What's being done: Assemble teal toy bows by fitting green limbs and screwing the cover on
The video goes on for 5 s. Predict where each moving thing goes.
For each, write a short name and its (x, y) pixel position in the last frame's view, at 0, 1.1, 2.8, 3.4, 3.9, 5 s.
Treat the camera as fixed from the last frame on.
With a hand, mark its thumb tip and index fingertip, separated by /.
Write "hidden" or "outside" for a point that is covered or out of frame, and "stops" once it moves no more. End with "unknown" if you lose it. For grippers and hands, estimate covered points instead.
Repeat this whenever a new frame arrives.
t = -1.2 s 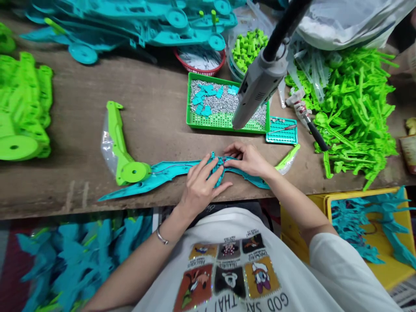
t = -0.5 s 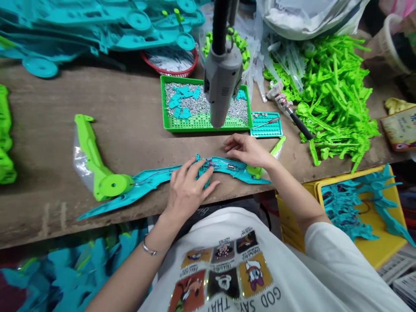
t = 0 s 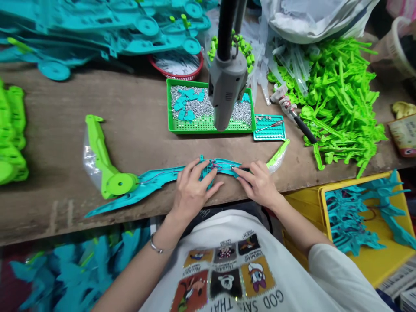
teal bow cover shell: hidden hidden (271, 188) (237, 166) (172, 166) (188, 176)
left hand: (217, 182)/(216, 171) (215, 181)/(217, 169) (215, 180)/(216, 168) (210, 186)/(212, 175) (210, 187)/(211, 176) (214, 192)/(209, 187)
right hand: (240, 178)/(234, 171) (198, 57)/(183, 47) (330, 203)/(323, 195) (276, 188)/(278, 179) (225, 178)/(207, 153) (220, 183)/(205, 162)

